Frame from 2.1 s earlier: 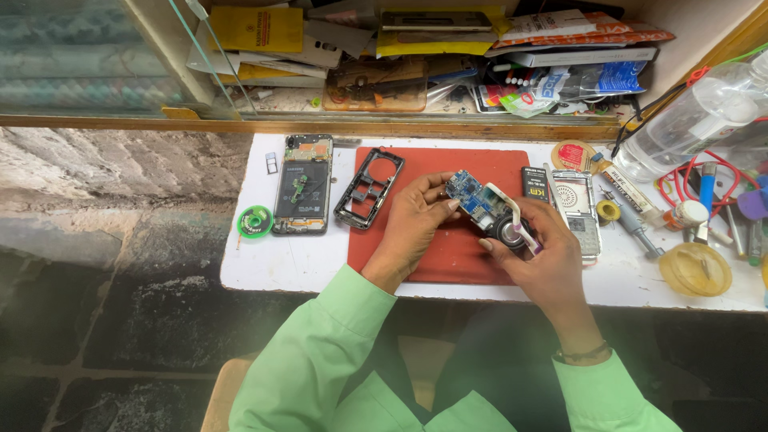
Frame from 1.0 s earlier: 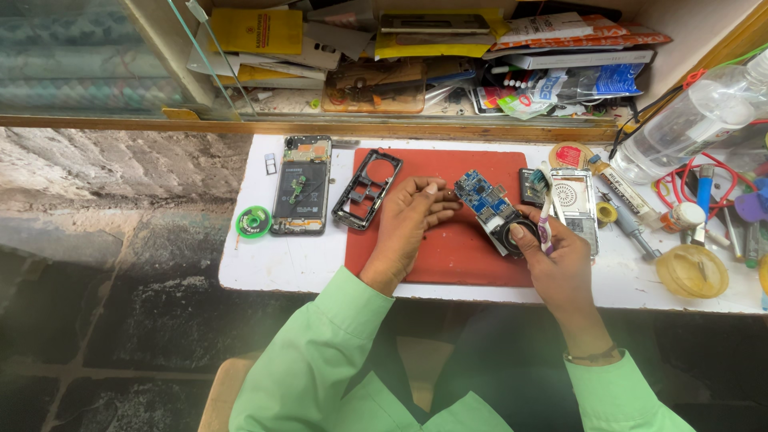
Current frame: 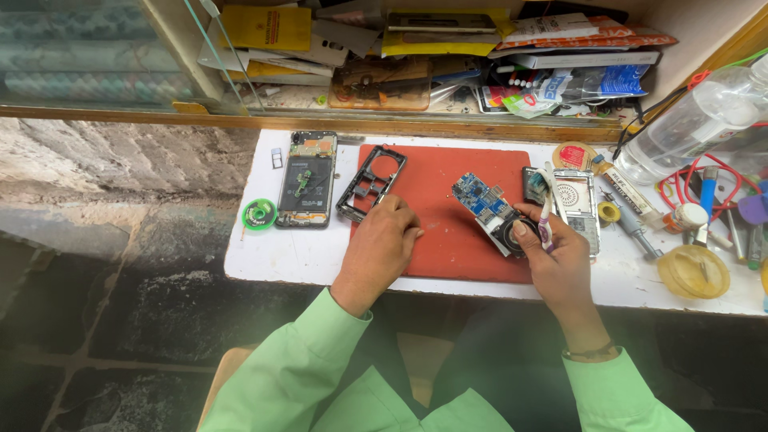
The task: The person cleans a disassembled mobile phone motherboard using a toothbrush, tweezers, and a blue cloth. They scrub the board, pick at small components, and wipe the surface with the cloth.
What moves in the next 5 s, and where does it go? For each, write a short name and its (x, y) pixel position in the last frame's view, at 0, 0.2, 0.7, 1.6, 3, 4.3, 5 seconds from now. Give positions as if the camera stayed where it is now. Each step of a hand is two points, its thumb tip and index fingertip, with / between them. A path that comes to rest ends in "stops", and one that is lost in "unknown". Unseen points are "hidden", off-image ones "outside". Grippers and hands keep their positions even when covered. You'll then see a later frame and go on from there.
left hand: (420, 230)/(414, 229) (432, 214)/(429, 215) (436, 186)/(439, 194) (428, 188)/(438, 191) (436, 194)/(433, 196) (442, 190)/(445, 197) (447, 190)/(445, 200)

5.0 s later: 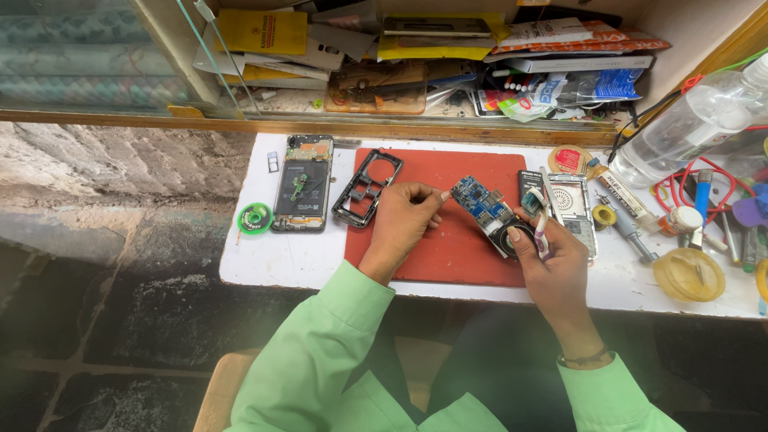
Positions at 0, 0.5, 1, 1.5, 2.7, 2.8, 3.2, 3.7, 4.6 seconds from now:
blue phone motherboard with round black speaker: (491, 215) (491, 215) (489, 216) (485, 222) (470, 229) stops
white and purple toothbrush: (541, 228) (543, 228) (543, 227) (539, 226) (517, 229) (521, 228) (535, 236) (501, 281) (462, 262)
left hand: (446, 193)/(443, 203) (444, 191)/(444, 202) (447, 193)/(442, 208) (441, 197)/(439, 205) (434, 227)/(423, 216) (435, 236)/(423, 225) (438, 253)/(435, 228) (434, 259)/(433, 232) (433, 259)/(430, 234)
right hand: (513, 231)/(516, 210) (513, 230)/(517, 211) (514, 231)/(514, 213) (516, 231)/(511, 216) (484, 253)/(501, 212) (487, 251)/(505, 211) (517, 243)/(524, 218) (509, 330)/(511, 291) (470, 311)/(465, 268)

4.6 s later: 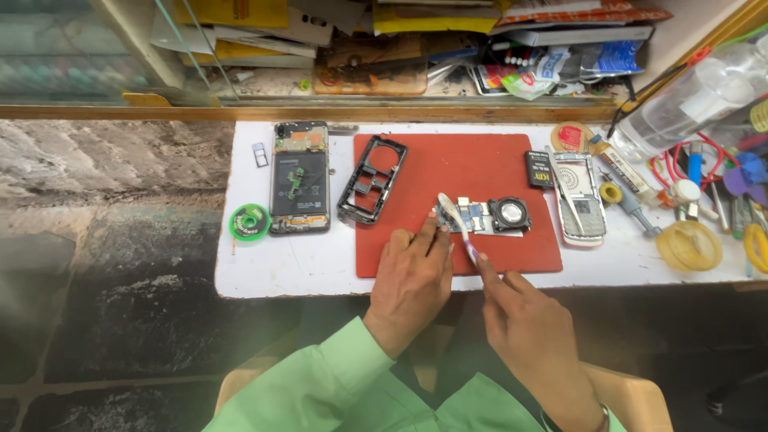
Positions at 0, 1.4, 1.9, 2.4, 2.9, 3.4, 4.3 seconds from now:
white and purple toothbrush: (472, 250) (497, 237) (517, 167) stops
silver metal tweezers: (565, 193) (565, 193) (565, 193) (561, 185) (563, 184) (561, 179) (489, 179)
left hand: (449, 251)/(444, 225) (444, 250)/(439, 225) (447, 248)/(443, 222) (460, 226)/(459, 193) (469, 223)/(464, 205) (470, 205)/(465, 187) (454, 245)/(448, 230)
right hand: (489, 302)/(483, 258) (538, 265)/(503, 227) (533, 196)/(528, 169) (571, 206)/(574, 186) (569, 205)/(574, 195) (573, 201)/(581, 196) (513, 208)/(506, 192)

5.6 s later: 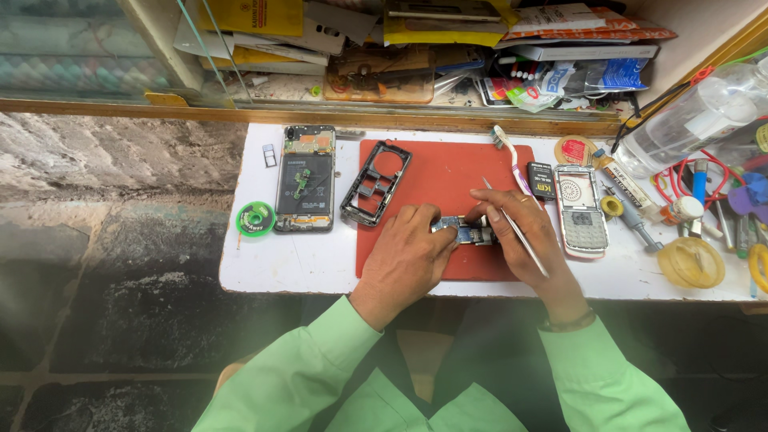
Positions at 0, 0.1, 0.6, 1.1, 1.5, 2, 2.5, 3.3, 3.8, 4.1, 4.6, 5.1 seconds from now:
blue phone motherboard with round black speaker: (475, 232) (475, 231) (471, 232) (471, 232) (467, 231) (467, 231) (465, 231) (483, 233) (485, 234) (486, 230) (496, 221) (507, 190)
silver metal tweezers: (516, 228) (513, 235) (502, 249) (506, 255) (497, 241) (495, 240) (488, 258) (522, 246) (503, 245) (513, 243) (527, 236) (532, 234)
left hand: (453, 249)/(453, 236) (453, 248)/(452, 237) (452, 249)/(450, 237) (452, 247)/(449, 238) (452, 248)/(452, 235) (452, 248)/(452, 237) (453, 247)/(453, 236) (459, 243)/(449, 197) (455, 225)/(430, 187) (455, 226)/(423, 189) (474, 215)/(449, 166) (499, 179)/(496, 150)
right hand: (491, 210)/(475, 193) (488, 217)/(473, 198) (483, 229)/(467, 210) (493, 236)/(472, 220) (476, 232)/(481, 226) (477, 233)/(486, 229) (479, 254)/(475, 239) (499, 228)/(501, 208) (471, 250)/(504, 240) (478, 240)/(509, 233) (501, 219)/(527, 229) (510, 202)/(526, 198)

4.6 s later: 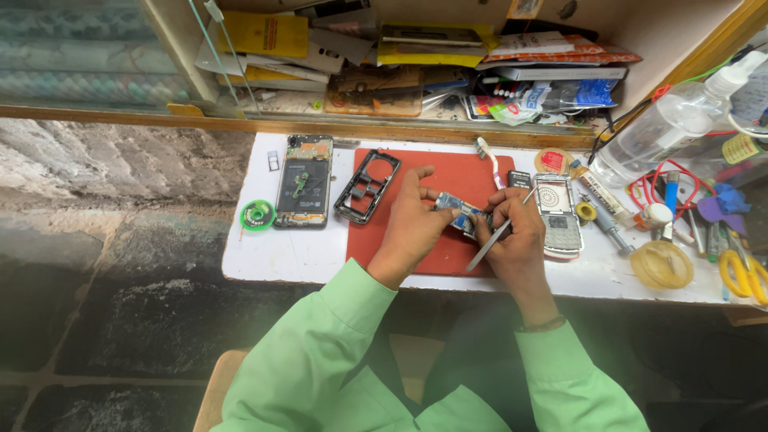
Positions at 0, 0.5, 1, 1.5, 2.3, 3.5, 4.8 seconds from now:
blue phone motherboard with round black speaker: (473, 220) (482, 192) (467, 176) (456, 178) (455, 182) stops
silver metal tweezers: (499, 232) (505, 231) (507, 214) (546, 154) (530, 157) stops
left hand: (452, 213)/(430, 170) (475, 181)/(472, 156) (466, 146)/(474, 147) (465, 143)/(466, 137) (468, 151)/(469, 140) stops
right hand: (477, 218)/(499, 225) (484, 202)/(498, 198) (486, 182)/(494, 193) (531, 136)/(514, 120) (491, 146)/(492, 138) stops

